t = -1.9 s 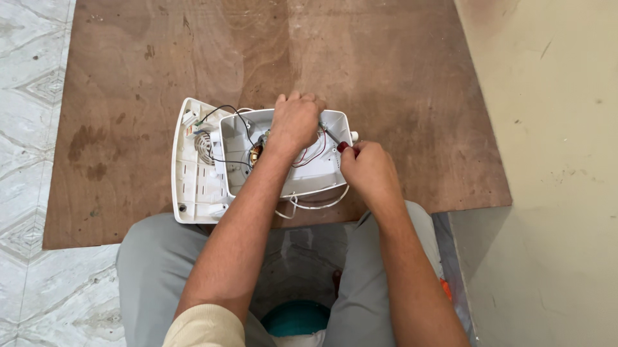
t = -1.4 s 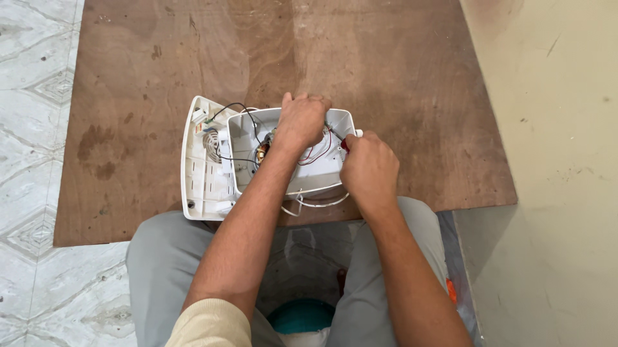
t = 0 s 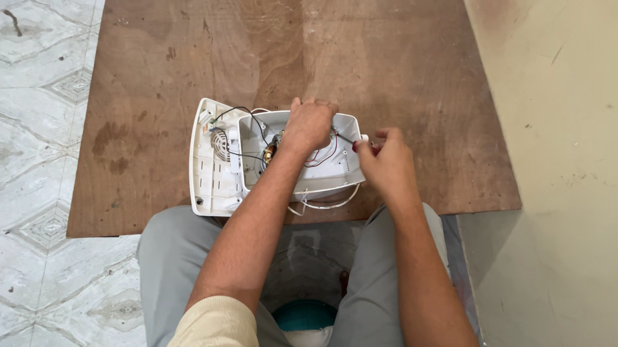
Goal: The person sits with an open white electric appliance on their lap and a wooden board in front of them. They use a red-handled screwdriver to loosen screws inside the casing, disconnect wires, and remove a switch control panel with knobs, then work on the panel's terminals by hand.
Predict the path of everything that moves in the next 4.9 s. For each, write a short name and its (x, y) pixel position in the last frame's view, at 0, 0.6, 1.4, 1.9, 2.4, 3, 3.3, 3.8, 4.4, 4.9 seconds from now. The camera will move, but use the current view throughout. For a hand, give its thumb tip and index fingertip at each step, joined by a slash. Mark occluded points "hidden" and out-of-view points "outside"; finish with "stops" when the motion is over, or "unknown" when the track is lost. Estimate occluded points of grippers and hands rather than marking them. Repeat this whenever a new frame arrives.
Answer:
left hand: (319, 128)/(332, 118) (321, 130)/(332, 120) (322, 129)/(334, 119) (323, 129)/(334, 120) (322, 128)/(333, 119) (319, 130)/(332, 121) (319, 129)/(335, 118) (340, 190)/(334, 183) stops
right hand: (360, 137)/(379, 130) (370, 160)/(359, 143) (368, 131)/(390, 132) (351, 150)/(363, 140) (360, 156)/(355, 143) (355, 156)/(350, 145) (368, 136)/(376, 155) (359, 148)/(365, 149) (364, 138)/(372, 156) (369, 137)/(372, 156)

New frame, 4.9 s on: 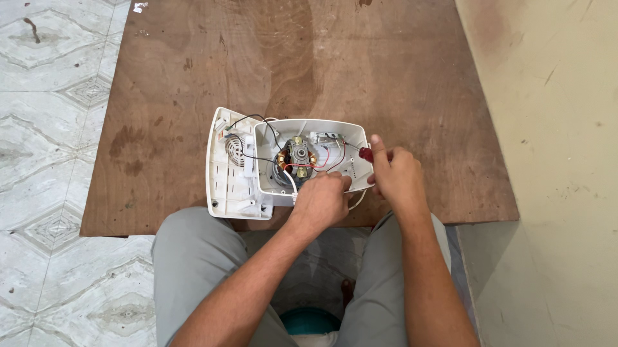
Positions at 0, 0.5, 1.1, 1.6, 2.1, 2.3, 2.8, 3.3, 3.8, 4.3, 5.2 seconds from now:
red-handled screwdriver: (364, 152) (368, 152) (339, 165) (312, 159) (315, 159) stops
left hand: (350, 196)/(341, 192) (350, 195)/(341, 191) (334, 147)/(340, 147) (325, 153)/(325, 154) (330, 158)/(329, 156) (331, 160)/(329, 158) stops
right hand: (376, 146)/(378, 165) (372, 154)/(379, 150) (340, 176)/(348, 165) (354, 146)/(355, 136) (348, 149)/(348, 140) (349, 150)/(350, 142) (347, 147)/(350, 139) stops

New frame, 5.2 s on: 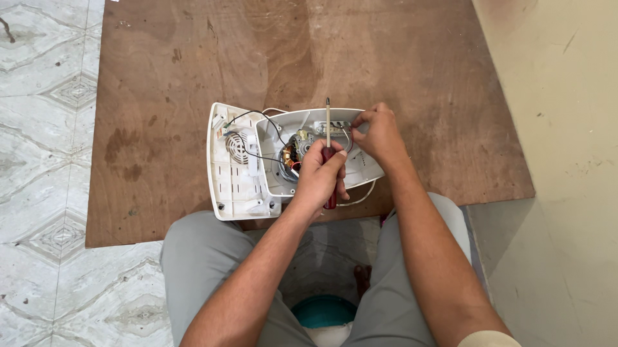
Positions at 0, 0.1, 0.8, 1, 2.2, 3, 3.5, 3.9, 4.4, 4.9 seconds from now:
red-handled screwdriver: (328, 152) (329, 152) (366, 177) (376, 198) (433, 144) (425, 152) stops
switch panel with red and white knobs: (333, 127) (333, 127) (333, 127) (333, 127) (333, 127) (333, 127) (329, 128) (337, 130) (338, 130) (320, 146)
left hand: (344, 153)/(342, 152) (344, 153)/(341, 152) (375, 195)/(373, 181) (381, 216)/(381, 198) (318, 149)/(306, 102) (250, 114)/(244, 99) (276, 120)/(274, 106) (286, 127)/(287, 111) (309, 134)/(314, 134) (313, 167)/(307, 143)
right hand: (354, 131)/(355, 124) (358, 132)/(362, 123) (390, 158)/(392, 151) (388, 157)/(390, 150) (427, 132)/(426, 129) (429, 123)/(448, 111) (337, 119)/(353, 141) (350, 121)/(353, 129) (364, 124)/(361, 119) (344, 144)/(342, 143)

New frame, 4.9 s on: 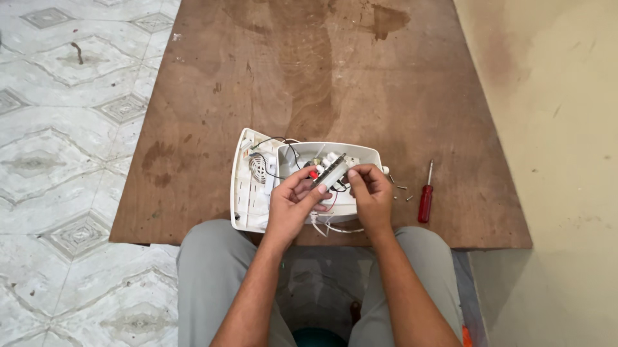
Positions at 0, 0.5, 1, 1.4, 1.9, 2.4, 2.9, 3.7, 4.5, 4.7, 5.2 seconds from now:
switch panel with red and white knobs: (330, 171) (327, 164) (314, 154) (329, 161) (327, 159) (316, 162) (305, 168) (307, 174) stops
left hand: (322, 189)/(319, 168) (316, 178)/(312, 154) (309, 167)/(305, 145) (319, 175)/(316, 150) (319, 172)/(314, 160) (310, 171)/(303, 149) (310, 158)/(302, 160) (304, 155)/(302, 164) (313, 160)/(305, 166) stops
right hand: (352, 173)/(350, 172) (373, 161)/(370, 150) (402, 157)/(398, 156) (354, 166)/(357, 146) (337, 179)/(346, 151) (324, 183)/(330, 176) (312, 191)/(316, 184) (309, 199)/(314, 195) (318, 190)/(323, 183) stops

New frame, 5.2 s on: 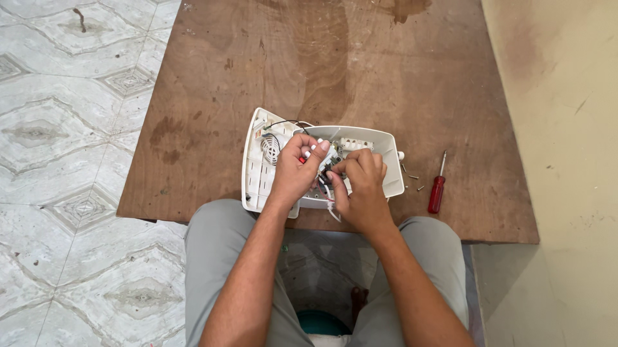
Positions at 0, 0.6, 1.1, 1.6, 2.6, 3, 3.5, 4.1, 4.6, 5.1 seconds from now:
switch panel with red and white knobs: (323, 156) (307, 148) (320, 154) (318, 153) (326, 160) (326, 165) (323, 165) (317, 159) (315, 158) (315, 152)
thin dark wire with green tip: hidden hidden (341, 162) (352, 168) hidden hidden hidden (359, 172) (364, 171) (378, 146)
left hand: (326, 143)/(318, 150) (315, 137)/(309, 143) (318, 141)/(319, 125) (314, 137)/(319, 128) (339, 155)/(330, 145) (338, 161)/(338, 150) (329, 151)/(331, 142) (316, 139)/(326, 136) (309, 137)/(326, 133) (313, 139)/(319, 133)
right hand: (330, 178)/(335, 171) (337, 178)/(341, 174) (341, 173)/(346, 163) (361, 161)/(361, 158) (338, 172)/(345, 176) (337, 177)/(345, 183) (343, 182)/(351, 189) (366, 163)/(358, 167) (392, 162)/(365, 154) (374, 160)/(384, 133)

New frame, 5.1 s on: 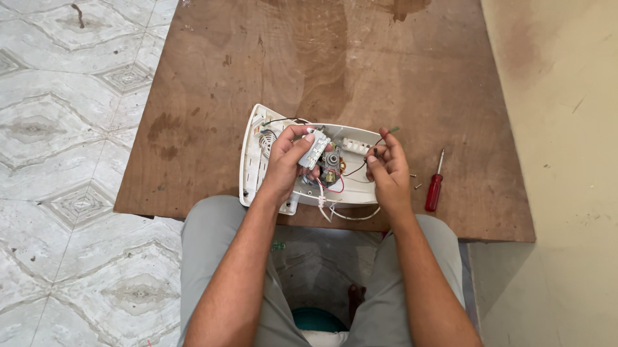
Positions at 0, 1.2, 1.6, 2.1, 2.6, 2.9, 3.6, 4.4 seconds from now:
switch panel with red and white knobs: (313, 148) (289, 144) (285, 145) (302, 137) (301, 136) (301, 145) (337, 137) (333, 133)
thin dark wire with green tip: (376, 144) hidden (408, 178) (405, 174) hidden hidden hidden hidden
left hand: (311, 136)/(316, 130) (279, 124)/(295, 124) (272, 123)/(285, 129) (294, 121)/(297, 126) (290, 119)/(296, 124) (292, 133)/(296, 133) (338, 132)/(332, 127) (329, 117)/(335, 128)
right hand: (371, 158)/(381, 130) (424, 148)/(400, 153) (451, 152)/(434, 151) (435, 161)/(430, 161) (476, 116)/(470, 119) (487, 85)/(481, 90) (413, 106)/(411, 107) (379, 156)/(394, 159)

